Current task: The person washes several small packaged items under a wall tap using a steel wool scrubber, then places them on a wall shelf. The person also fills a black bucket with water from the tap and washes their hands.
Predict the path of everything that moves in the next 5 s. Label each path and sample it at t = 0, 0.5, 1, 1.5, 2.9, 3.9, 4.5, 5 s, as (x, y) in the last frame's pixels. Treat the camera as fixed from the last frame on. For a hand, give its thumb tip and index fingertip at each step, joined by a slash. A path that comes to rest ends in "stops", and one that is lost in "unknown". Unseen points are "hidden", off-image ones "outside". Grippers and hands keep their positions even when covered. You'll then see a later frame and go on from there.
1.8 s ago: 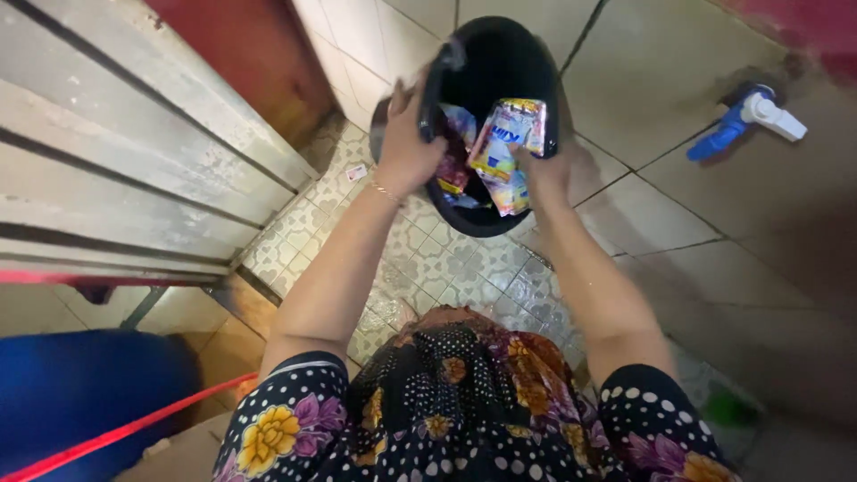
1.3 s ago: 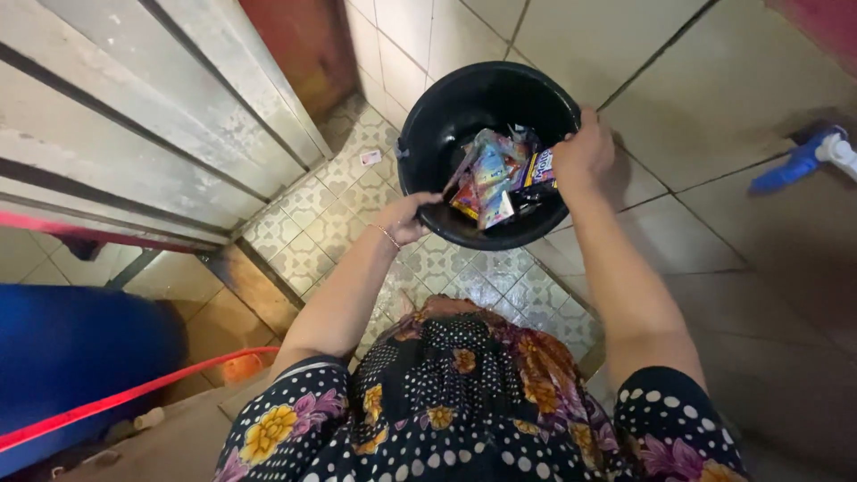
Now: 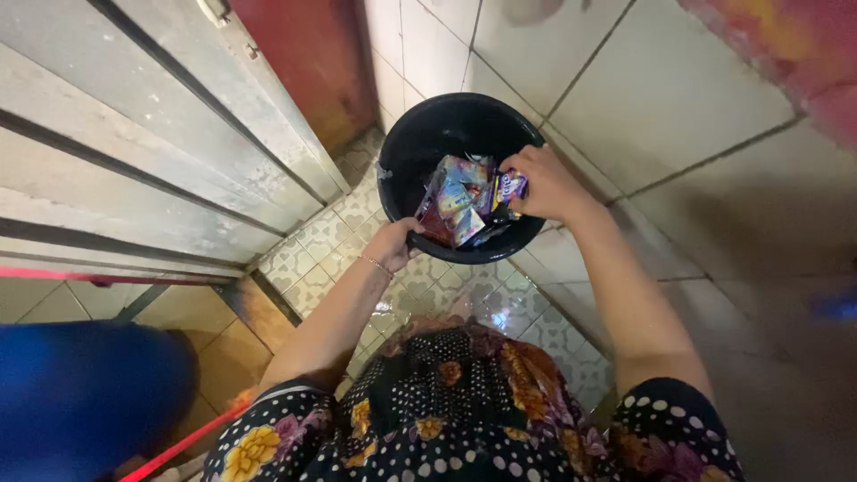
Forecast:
black plastic bucket: (463, 178) (467, 163) (485, 154) (491, 146) (472, 154) (471, 141) stops
purple Molto sachet strip: (509, 189) (553, 130) outside (630, 44) (598, 15) stops
black and yellow sachet strip: (495, 224) (495, 224) (495, 224) (495, 224) (501, 166) (587, 8) (609, 23) (589, 31)
left hand: (420, 226)/(420, 222) (421, 213)/(420, 209) (435, 197)/(435, 194) (439, 189)/(437, 185) (423, 197)/(423, 192) (426, 186)/(427, 186) stops
right hand: (515, 205)/(505, 173) (566, 111)/(569, 74) (711, 4)/outside (657, 87)/(662, 77) (518, 171)/(515, 140) outside (587, 97)/(631, 52) (601, 33)/outside

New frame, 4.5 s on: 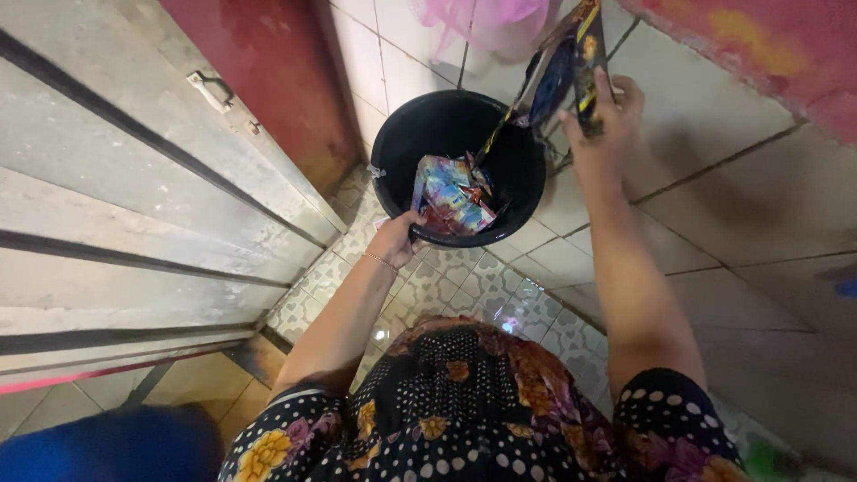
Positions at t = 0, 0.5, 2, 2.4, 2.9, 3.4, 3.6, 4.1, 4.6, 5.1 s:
black plastic bucket: (458, 169) (457, 171) (480, 188) (480, 188) (458, 181) (467, 185) (464, 189) (458, 185) (449, 192) (451, 202)
black and yellow sachet strip: (569, 54) (548, 76) (541, 99) stops
short yellow and white Klin sachet strip: (453, 191) (453, 191) (451, 199) (456, 207) (505, 155) (524, 154) (533, 129) (561, 44) (553, 60) (559, 53)
left hand: (421, 218)/(423, 213) (420, 219)/(421, 216) (428, 233)/(426, 233) (427, 232)/(425, 229) (417, 228)/(415, 223) (421, 229)/(420, 225) (420, 231)/(421, 228) (417, 230)/(417, 225) (416, 235)/(416, 232) (419, 241)/(420, 241)
right hand: (562, 117)/(597, 71) (564, 62)/(551, 30) (468, 197)/(469, 192) (480, 195)/(473, 190) (529, 165)/(534, 143) (558, 143)/(557, 132) (577, 130)/(559, 86) (587, 74)/(605, 1) (548, 58)/(571, 12) (546, 51)/outside

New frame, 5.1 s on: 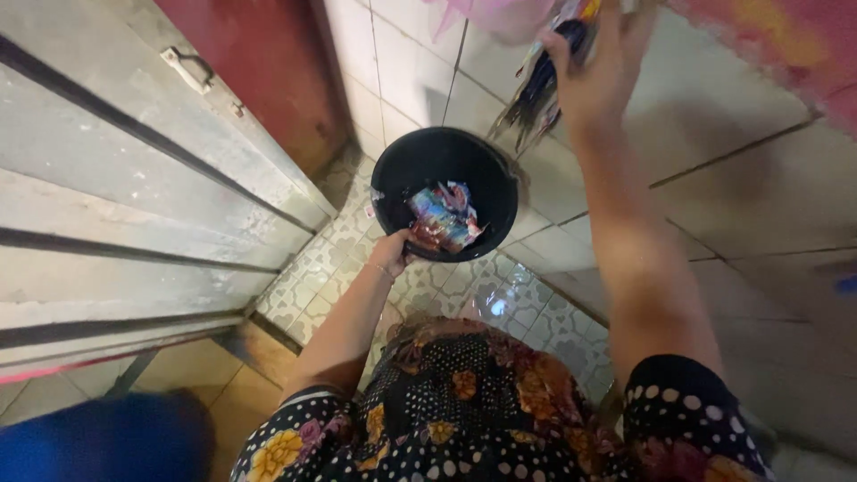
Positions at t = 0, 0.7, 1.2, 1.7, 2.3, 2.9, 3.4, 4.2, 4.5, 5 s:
black plastic bucket: (445, 195) (458, 195) (438, 209) (446, 202) (444, 204) (453, 194) (466, 192) (460, 190) (447, 192) (463, 191)
red sachet strip: (426, 237) (426, 237) (426, 237) (426, 237) (426, 237) (426, 237) (426, 237) (444, 206) (412, 189) (428, 207)
long pastel multicolour sachet strip: (442, 218) (434, 206) (436, 219) (448, 219) (437, 192) (402, 201) (439, 191) (423, 208) stops
left hand: (412, 235)/(413, 235) (414, 242)/(413, 237) (399, 253)/(396, 249) (402, 246)/(401, 237) (402, 249)/(400, 243) (406, 243)/(404, 241) (415, 242)/(414, 237) stops
right hand: (542, 44)/outside (456, 249)/(463, 233) (458, 216)/(456, 210) (488, 230)/(487, 222) (484, 160)/(481, 154) (431, 184)/(430, 153) (436, 235)/(441, 223) (482, 192)/(486, 189) (487, 170)/(485, 164) (443, 194)/(456, 173)

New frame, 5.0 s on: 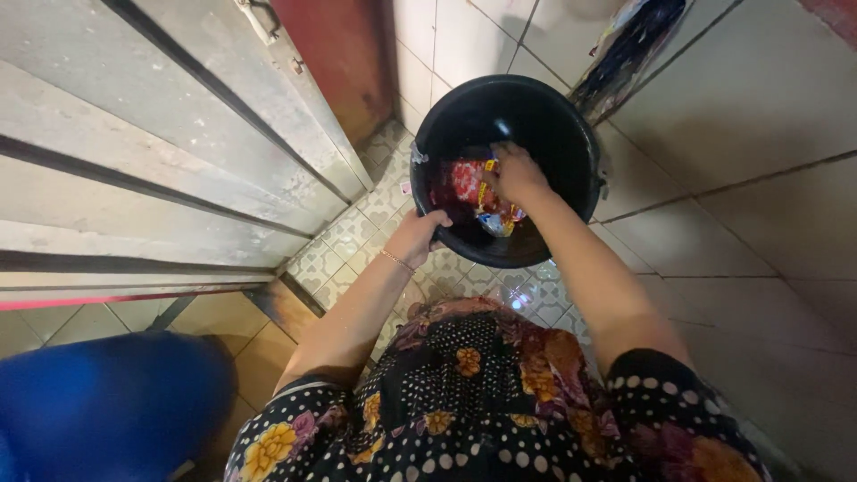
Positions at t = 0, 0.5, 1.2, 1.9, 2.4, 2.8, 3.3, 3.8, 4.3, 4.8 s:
black plastic bucket: (505, 171) (496, 168) (486, 166) (487, 164) (485, 164) (476, 160) (472, 155) (476, 158) (491, 160) (485, 169)
red sachet strip: (474, 183) (513, 185) (598, 1) outside (578, 19) (581, 84) (611, 61) (628, 45) (626, 57) (626, 57)
long pastel multicolour sachet strip: (495, 222) (495, 222) (495, 222) (495, 222) (495, 222) (495, 222) (495, 222) (495, 222) (464, 178) (490, 164)
left hand: (447, 219)/(446, 213) (442, 213)/(441, 211) (435, 213)/(435, 206) (434, 212)/(434, 205) (433, 214)/(432, 207) (426, 212)/(426, 208) (424, 210)/(424, 206) (427, 212)/(427, 206) (432, 216)/(431, 213) (428, 220)/(427, 216)
right hand: (482, 173)/(497, 152) (508, 166)/(504, 166) outside outside (609, 35)/(598, 21) (602, 36)/(620, 21) (614, 56)/(630, 6) (641, 20)/(654, 2) (482, 171)/(476, 155) (508, 167)/(510, 126)

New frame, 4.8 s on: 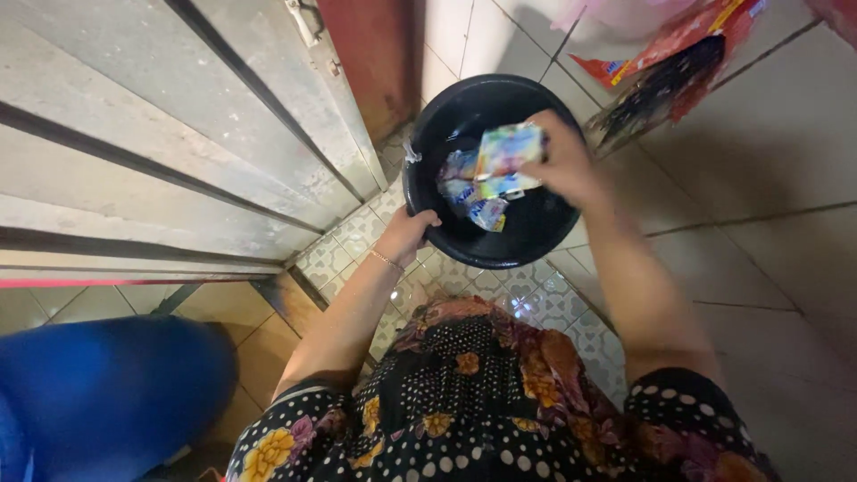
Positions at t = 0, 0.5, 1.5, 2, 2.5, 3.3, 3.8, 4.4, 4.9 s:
black plastic bucket: (495, 170) (505, 167) (510, 179) (494, 183) (488, 182) (488, 176) (486, 170) (479, 174) (463, 171)
long pastel multicolour sachet strip: (506, 161) (509, 183) (515, 210) (592, 135) (633, 26) (597, 80) (598, 107) stops
small blue and silver sachet: hidden hidden hidden hidden (489, 205) (489, 205) (489, 205) (452, 208) (450, 184)
left hand: (437, 217)/(436, 213) (442, 215)/(441, 210) (450, 218)/(450, 215) (439, 218)/(440, 212) (434, 217)/(434, 214) (435, 219)/(434, 214) (429, 219)/(429, 214) (418, 228)/(415, 217) (406, 231)/(401, 227)
right hand: (520, 168)/(525, 128) (540, 201)/(546, 166) (524, 191)/(517, 180) (632, 121)/(627, 98) outside (644, 30)/(661, 12) (554, 141)/(559, 141) (469, 213)/(463, 188) (457, 185)/(455, 175)

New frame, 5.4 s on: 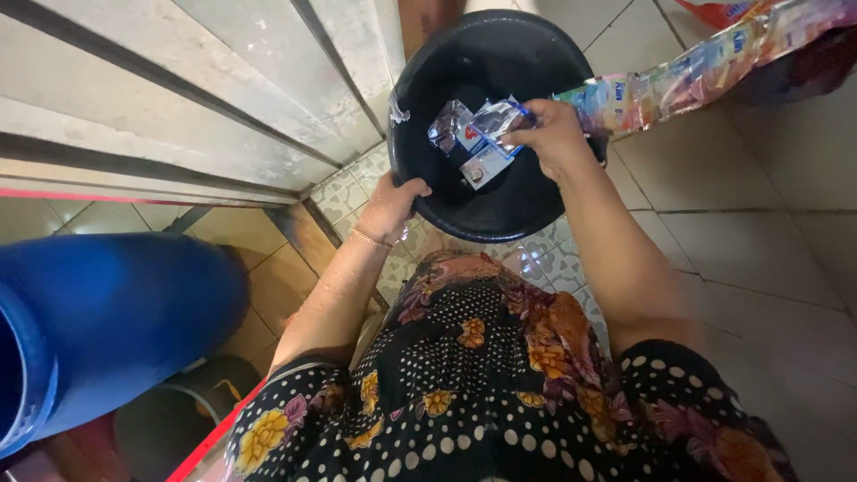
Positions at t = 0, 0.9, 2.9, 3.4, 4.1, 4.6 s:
black plastic bucket: (495, 126) (506, 126) (544, 38) (541, 52) (482, 94) (486, 93)
long pastel multicolour sachet strip: (690, 76) (690, 76) (690, 76) (690, 76) outside outside
small blue and silver sachet: (502, 123) (460, 161) (491, 126) (494, 132) (457, 151) (459, 161)
left hand: (426, 187)/(424, 182) (434, 184)/(431, 180) (468, 109)/(472, 105) (468, 121)/(473, 110) (442, 144)/(443, 147) (438, 155)/(442, 154)
right hand: (504, 141)/(506, 118) (499, 145)/(490, 139) unknown

